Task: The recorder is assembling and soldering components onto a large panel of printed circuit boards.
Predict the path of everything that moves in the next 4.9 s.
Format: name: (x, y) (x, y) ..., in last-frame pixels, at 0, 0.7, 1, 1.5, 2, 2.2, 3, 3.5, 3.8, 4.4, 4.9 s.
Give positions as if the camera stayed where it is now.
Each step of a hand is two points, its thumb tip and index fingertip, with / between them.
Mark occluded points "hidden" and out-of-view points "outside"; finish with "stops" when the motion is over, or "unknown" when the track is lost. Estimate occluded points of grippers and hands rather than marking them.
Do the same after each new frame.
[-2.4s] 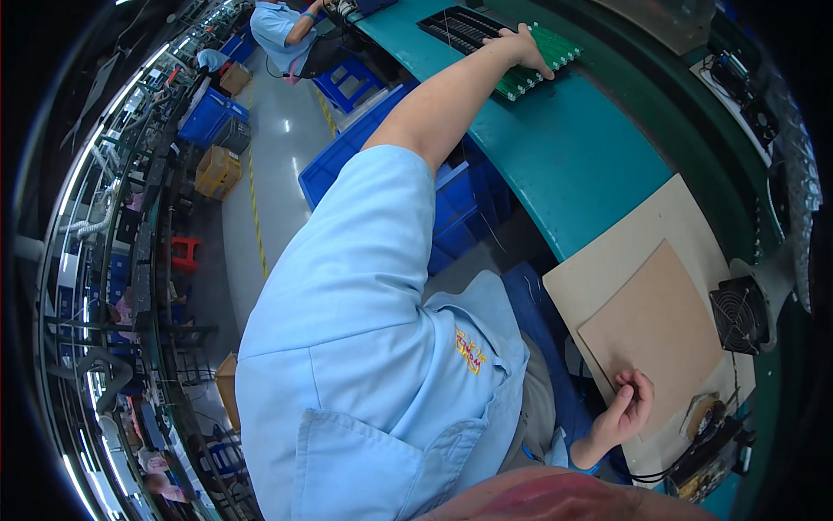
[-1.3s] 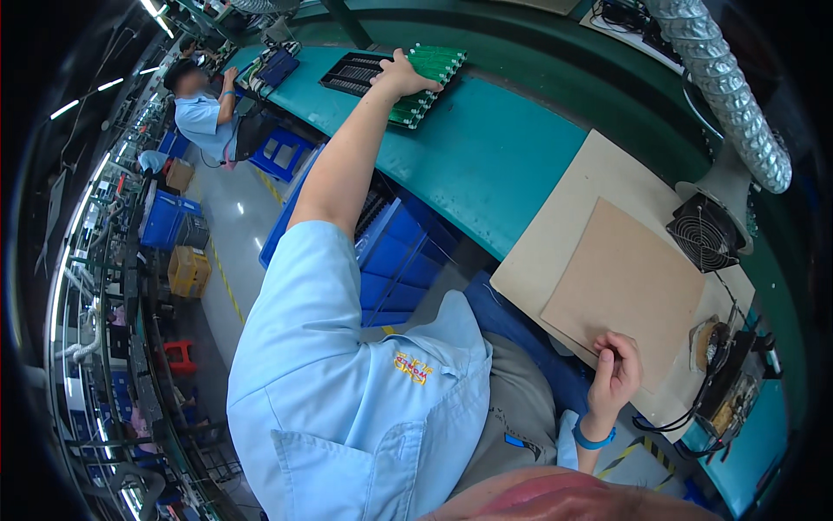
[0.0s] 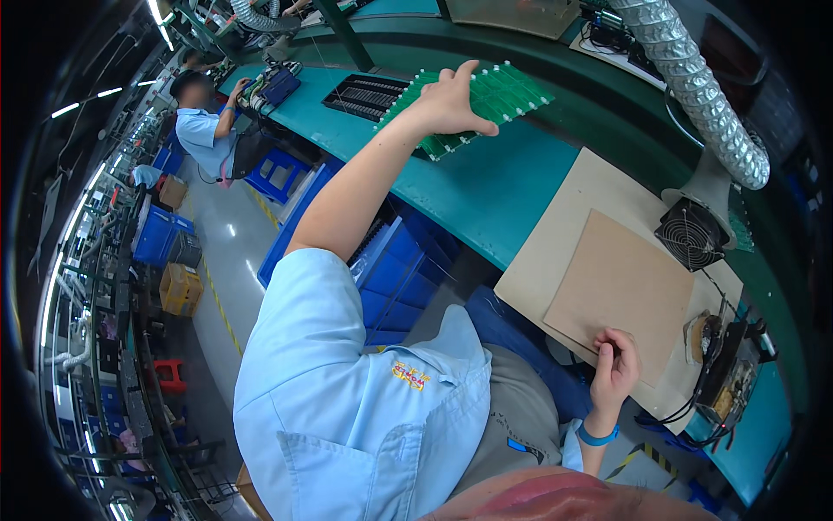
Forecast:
green circuit board panel: (466, 107) (543, 218) (572, 269) (598, 276) (603, 273) (606, 272) (602, 267) (596, 269) (589, 264) (584, 260) (582, 257)
left hand: (489, 129)/(470, 67) (537, 251)/(582, 172) (557, 296)/(623, 235) (582, 302)/(642, 251) (581, 295)/(642, 249) (577, 291)/(644, 252) (600, 268)/(648, 234) (526, 166)/(560, 176) (549, 226)/(585, 230) (558, 237)/(590, 244) (557, 243)/(591, 248)
right hand: (604, 343)/(605, 332) (618, 340)/(615, 328) (656, 352)/(642, 334) (654, 353)/(639, 337) (654, 347)/(645, 332) (655, 348)/(647, 333) (645, 346)/(636, 331) (661, 358)/(650, 341) (657, 351)/(646, 336) (651, 342)/(636, 328) (653, 344)/(636, 326)

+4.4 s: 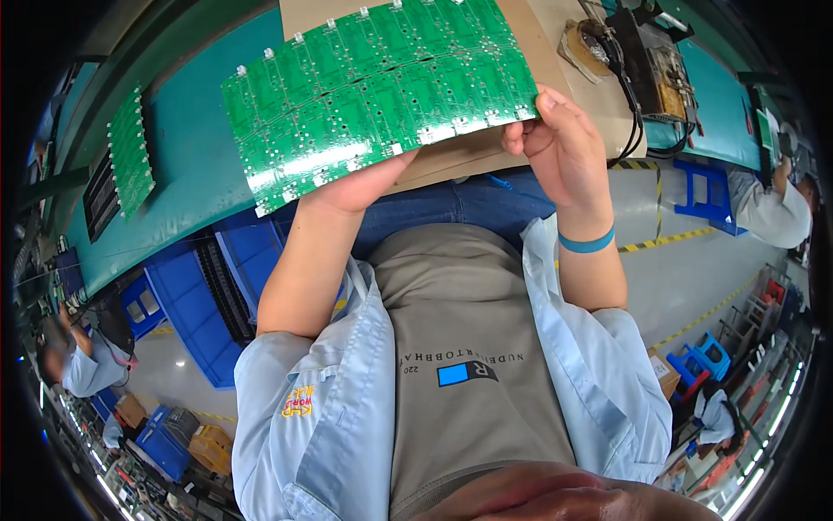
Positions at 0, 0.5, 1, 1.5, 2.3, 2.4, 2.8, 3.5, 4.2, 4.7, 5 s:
green circuit board panel: (377, 89) (375, 87) (369, 94) (389, 128) (396, 135) (399, 135) (399, 134) (295, 58) (237, 14) (214, 0) (194, 8)
left hand: (329, 97)/(370, 67) (338, 101)/(377, 69) (323, 107)/(364, 71) (330, 133)/(380, 102) (361, 124)/(411, 101) (363, 129)/(411, 105) (362, 124)/(404, 102) (257, 89)/(294, 41) (191, 28)/outside (152, 20)/outside unknown
right hand: (546, 101)/(513, 99) (550, 100)/(511, 96) (559, 96)/(519, 93) (539, 79)/(527, 61) (527, 87)/(508, 63) (526, 86)/(507, 65) (513, 87)/(503, 77) (533, 88)/(526, 81) (523, 96)/(517, 89) stops

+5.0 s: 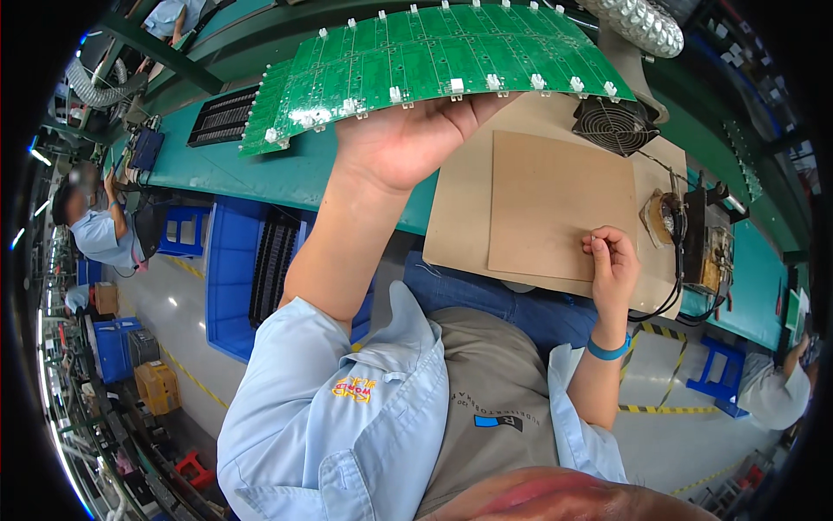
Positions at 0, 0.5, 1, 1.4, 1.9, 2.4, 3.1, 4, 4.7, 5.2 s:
green circuit board panel: (445, 55) (448, 62) (435, 65) (459, 68) (431, 72) (439, 69) (446, 73) (435, 73) (425, 77) (419, 75)
left hand: (405, 24)/(474, 6) (370, 48)/(423, 34) (359, 51)/(402, 43) (389, 59)/(438, 44) (374, 59)/(420, 50) (372, 57)/(435, 41) (382, 61)/(453, 47) (383, 63)/(448, 42) (377, 64)/(446, 44) (374, 63)/(443, 43)
right hand: (595, 240)/(593, 233) (584, 241)/(585, 236) (576, 241)/(578, 237) (579, 242)/(582, 238) (577, 243)/(579, 239) (575, 243)/(574, 236) (581, 241)/(579, 237) unknown

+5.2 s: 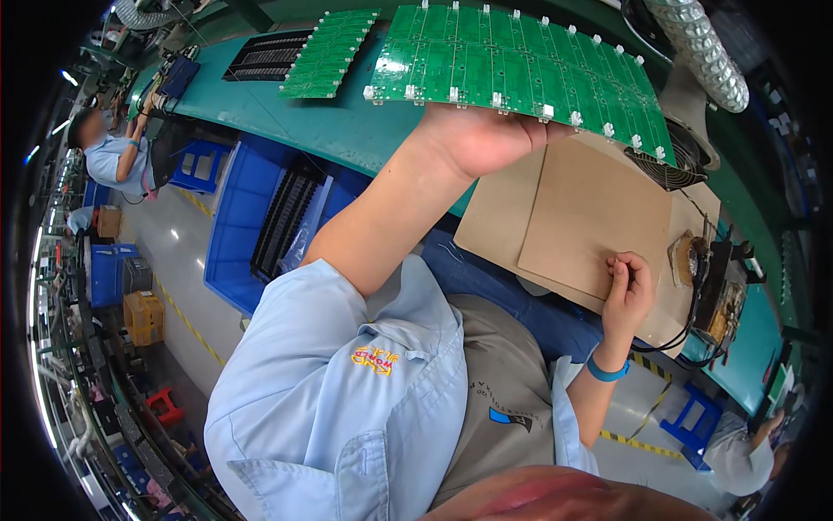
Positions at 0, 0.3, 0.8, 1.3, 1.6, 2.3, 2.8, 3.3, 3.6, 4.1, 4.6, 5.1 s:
green circuit board panel: (521, 70) (524, 73) (531, 82) (526, 89) (511, 91) (511, 159) (506, 180) (536, 189) (556, 178) (501, 101) (410, 103) (354, 197)
left hand: (479, 44)/(552, 48) (482, 50)/(547, 50) (471, 50)/(546, 52) (465, 59)/(538, 62) (459, 65)/(525, 65) (481, 159)/(520, 156) (490, 181)/(516, 178) (521, 185)/(541, 182) (545, 171)/(564, 168) (474, 95)/(520, 84) (386, 86)/(428, 71) (335, 191)/(365, 173)

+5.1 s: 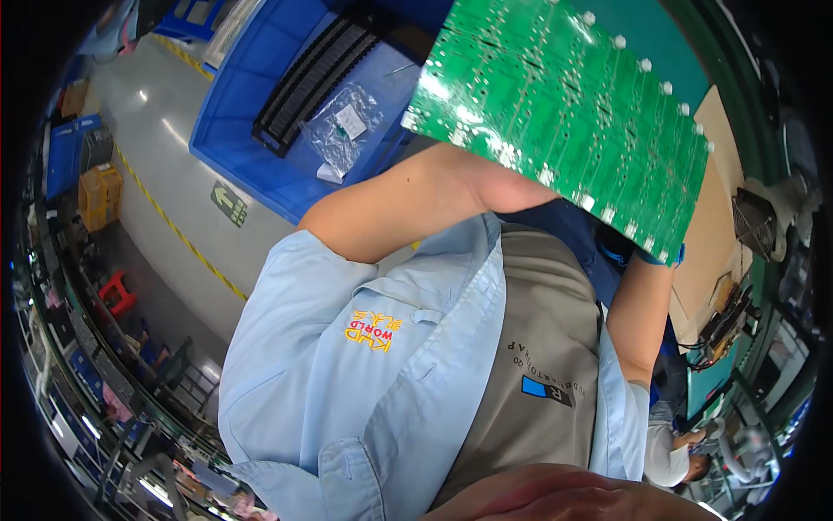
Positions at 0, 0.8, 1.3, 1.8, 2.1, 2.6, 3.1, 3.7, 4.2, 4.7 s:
green circuit board panel: (566, 111) (581, 173) (622, 166) (633, 135) (632, 127) (625, 112) (613, 110) (602, 100) (622, 124) (640, 119)
small brown cardboard sheet: (703, 234) (703, 234) (703, 234) (703, 234) (703, 234) (703, 234) (703, 234) (703, 234) (682, 241) (689, 243)
left hand: (539, 86)/(596, 96) (565, 154)/(601, 171) (595, 119)/(631, 140) (613, 96)/(639, 114) (616, 85)/(639, 105) (598, 69)/(627, 90) (583, 66)/(615, 84) (571, 57)/(606, 73) (593, 72)/(635, 93) (603, 60)/(656, 84)
right hand: (645, 151)/(650, 138) (648, 174)/(658, 152) (677, 278)/(697, 283) (665, 283)/(689, 287) (669, 283)/(691, 287) (655, 296)/(678, 297) (648, 316)/(674, 311) (649, 307)/(667, 303) (652, 313)/(668, 311) (669, 321)/(674, 298)

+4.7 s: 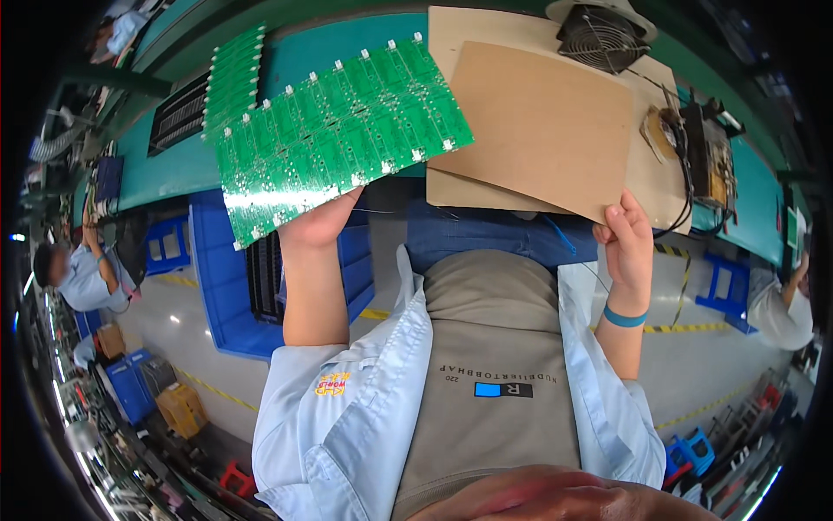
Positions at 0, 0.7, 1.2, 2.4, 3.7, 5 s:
green circuit board panel: (336, 133) hidden hidden (312, 63) (320, 64) (505, 136)
small brown cardboard sheet: (536, 128) (534, 132) (532, 133) (560, 149) (574, 158) hidden
right hand: (612, 210)/(602, 184) (604, 207)/(597, 193) (603, 202)/(595, 193) (638, 221)/(626, 214) (657, 232)/(643, 220) (539, 202)/(533, 190)

